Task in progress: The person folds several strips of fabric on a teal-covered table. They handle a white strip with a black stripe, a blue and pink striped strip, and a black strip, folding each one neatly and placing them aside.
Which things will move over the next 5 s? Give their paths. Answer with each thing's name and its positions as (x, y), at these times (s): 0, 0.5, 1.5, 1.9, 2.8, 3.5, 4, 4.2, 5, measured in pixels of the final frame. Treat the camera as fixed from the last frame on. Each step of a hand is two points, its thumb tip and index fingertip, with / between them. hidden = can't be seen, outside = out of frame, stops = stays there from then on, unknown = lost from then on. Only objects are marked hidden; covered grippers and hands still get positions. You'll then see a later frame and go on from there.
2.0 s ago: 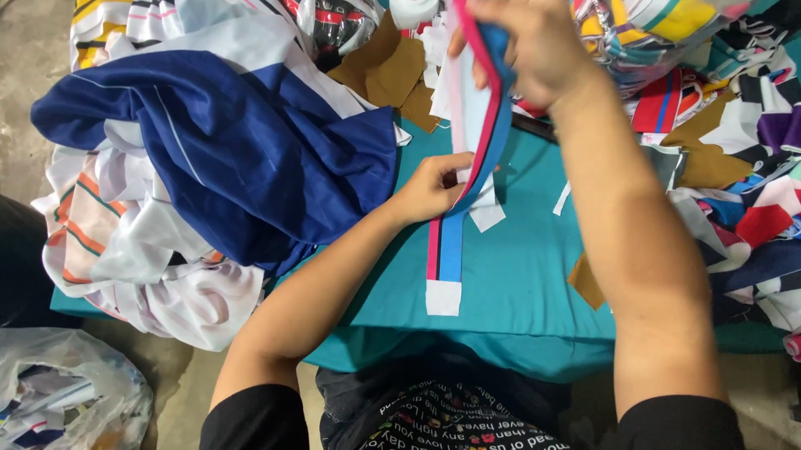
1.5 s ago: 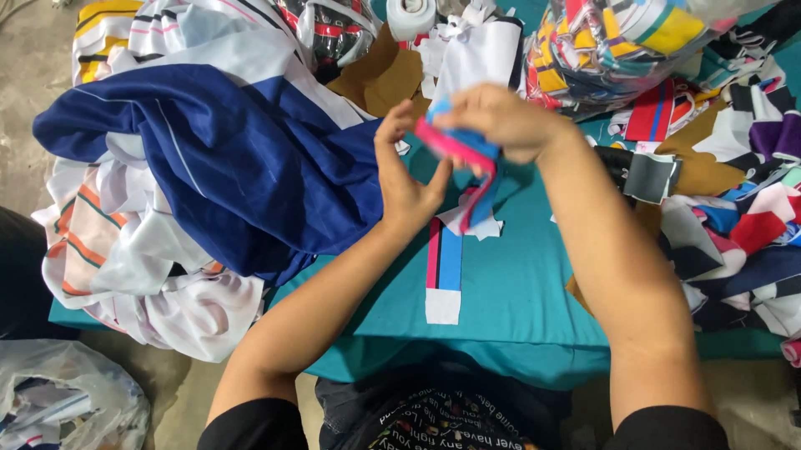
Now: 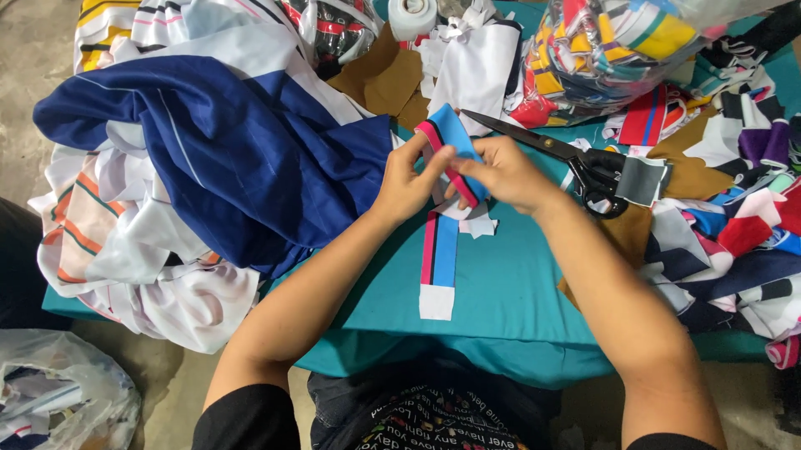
blue and pink striped fabric strip: (453, 169) (448, 149) (418, 208) (417, 234) (411, 238) (411, 231) stops
left hand: (446, 147)/(438, 162) (448, 123)/(436, 82) (341, 193)/(308, 156) (334, 229)/(332, 232) (510, 264)/(524, 230) (493, 229)/(493, 221) (493, 230)/(493, 221) (491, 226)/(492, 221) (506, 229)/(502, 221)
right hand: (449, 161)/(447, 167) (458, 196)/(458, 216) (521, 237)/(522, 237) (513, 238)/(510, 233) (519, 243)/(515, 242) (533, 227)/(541, 212) (537, 228)/(542, 205) (528, 234)/(533, 208) (547, 209)/(553, 201)

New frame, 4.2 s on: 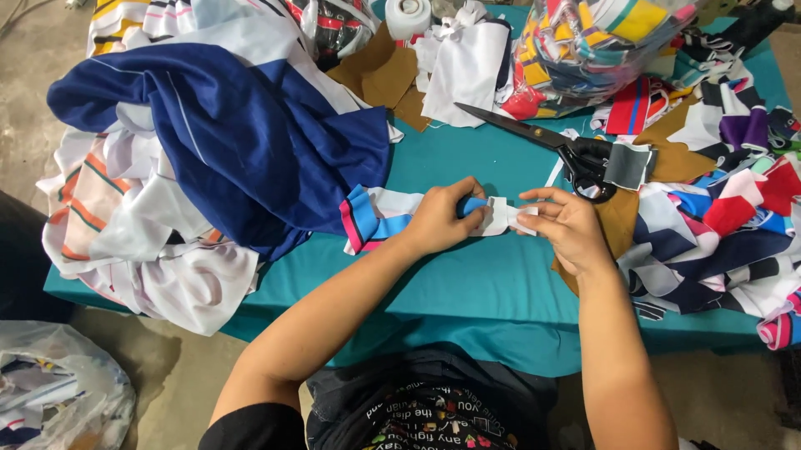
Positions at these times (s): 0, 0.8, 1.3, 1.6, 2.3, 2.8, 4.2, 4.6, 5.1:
blue and pink striped fabric strip: (398, 215) (400, 216) (420, 217) (420, 216) (419, 216) (419, 218) (417, 217) (476, 225) (470, 211)
left hand: (480, 211)/(480, 205) (493, 214)/(489, 206) (529, 204)/(533, 199) (523, 190)/(535, 194) (521, 204)/(521, 205) (523, 205)/(505, 214) (518, 202)/(512, 209) (514, 206)/(512, 205) (373, 215)/(374, 215)
right hand: (515, 220)/(520, 196) (534, 198)/(539, 190) (541, 192)/(540, 188) (551, 191)/(549, 189) (540, 193)/(537, 192) (516, 210)/(525, 194) (544, 194)/(545, 189) (582, 184)/(580, 179) (632, 186)/(634, 180)

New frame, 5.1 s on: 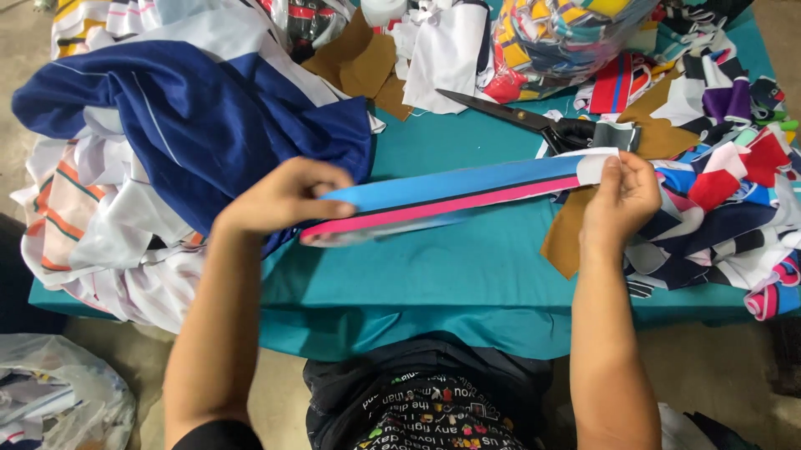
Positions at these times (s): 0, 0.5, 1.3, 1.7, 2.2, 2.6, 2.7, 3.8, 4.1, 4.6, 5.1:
blue and pink striped fabric strip: (453, 196) (434, 202) (451, 195) (458, 193) (485, 179) (478, 162) (476, 159) (479, 186) (484, 190) (498, 192) (495, 194)
left hand: (352, 206)/(354, 206) (304, 235)/(302, 233) (334, 232)/(339, 211) (346, 232)/(346, 221) (369, 212)/(363, 210) (355, 165)/(352, 155) (354, 166)/(345, 161) (353, 196)/(352, 194) (361, 207)/(357, 201) (370, 213)/(362, 209) (364, 218)/(358, 210)
right hand: (614, 161)/(616, 155) (591, 158)/(596, 150) (585, 155)/(580, 147) (582, 153)/(591, 141) (620, 141)/(624, 137) (611, 144)/(616, 140) (608, 143)/(612, 140) (619, 145)/(622, 143) (623, 144)/(622, 142) (641, 145)/(644, 142) (638, 142)/(639, 140)

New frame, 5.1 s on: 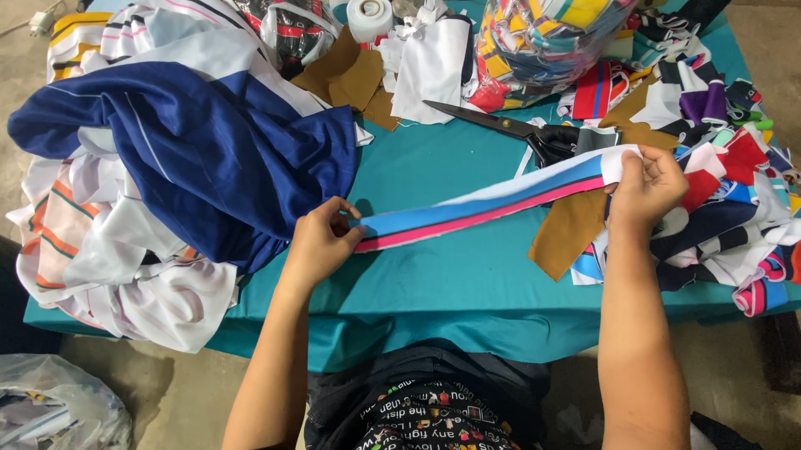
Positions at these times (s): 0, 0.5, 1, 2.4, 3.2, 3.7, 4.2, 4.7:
blue and pink striped fabric strip: (491, 204) (488, 208) (453, 222) (477, 210) (488, 212) (495, 207) (517, 196) (485, 209)
left hand: (361, 231)/(356, 223) (367, 236)/(357, 229) (361, 234)/(360, 217) (340, 242)/(342, 231) (378, 263)/(395, 247) (411, 266)/(419, 236) (503, 250)/(514, 200) (388, 247)/(392, 234)
right hand: (628, 149)/(630, 147) (615, 147)/(620, 142) (507, 167)/(509, 159) (598, 147)/(605, 142) (592, 158)/(597, 152) (594, 155)/(600, 151) (592, 156)/(598, 152) (571, 142)/(577, 137)

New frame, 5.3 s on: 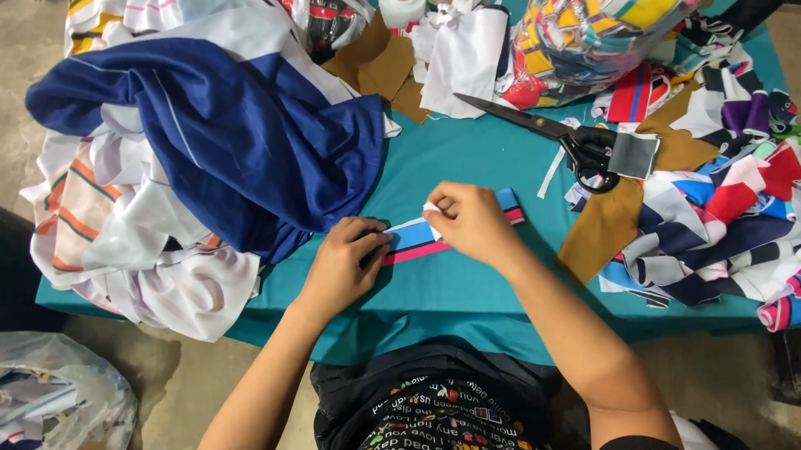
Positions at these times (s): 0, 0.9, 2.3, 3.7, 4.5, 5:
blue and pink striped fabric strip: (428, 235) (457, 221) (437, 232) (478, 162) (473, 155) (470, 158)
left hand: (384, 246)/(390, 243) (367, 241)/(373, 223) (377, 246)/(371, 242) (418, 169)/(419, 158) (422, 153)/(432, 146) (415, 149)/(425, 142)
right hand: (432, 215)/(431, 211) (384, 233)/(379, 234) (488, 210)/(491, 197) (532, 162)/(522, 155) (520, 159)/(510, 133) (521, 164)/(508, 154)

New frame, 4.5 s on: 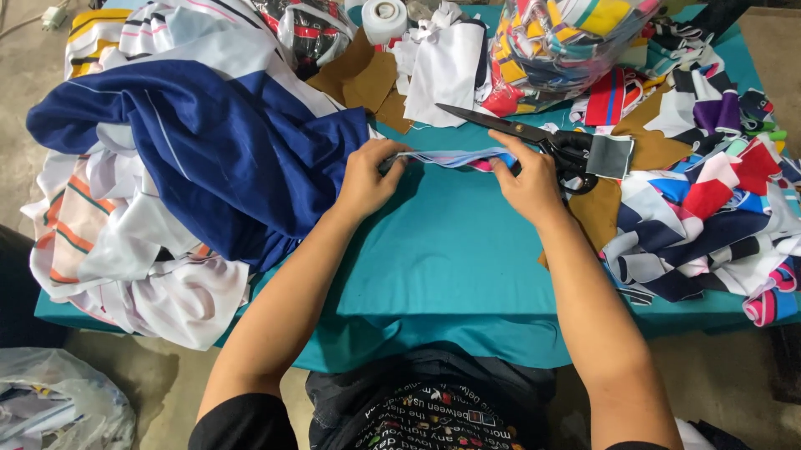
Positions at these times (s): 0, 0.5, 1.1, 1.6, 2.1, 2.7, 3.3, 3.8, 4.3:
blue and pink striped fabric strip: (453, 159) (450, 162) (453, 157) (461, 152) (451, 164) (411, 173) (427, 191) (451, 169) (452, 164)
left hand: (404, 159)/(413, 152) (396, 156)/(406, 149) (398, 157)/(406, 149) (404, 158)/(407, 150) (409, 159)/(409, 155) (413, 161)/(412, 162) (431, 194)/(427, 185) (460, 177)/(448, 168) (438, 165)/(445, 158)
right hand: (499, 161)/(487, 137) (500, 166)/(487, 157) (510, 158)/(506, 146) (529, 137)/(529, 130) (501, 144)/(505, 136) (418, 160)/(415, 158) (447, 184)/(443, 179) (464, 170)/(457, 170) (477, 162)/(464, 166)

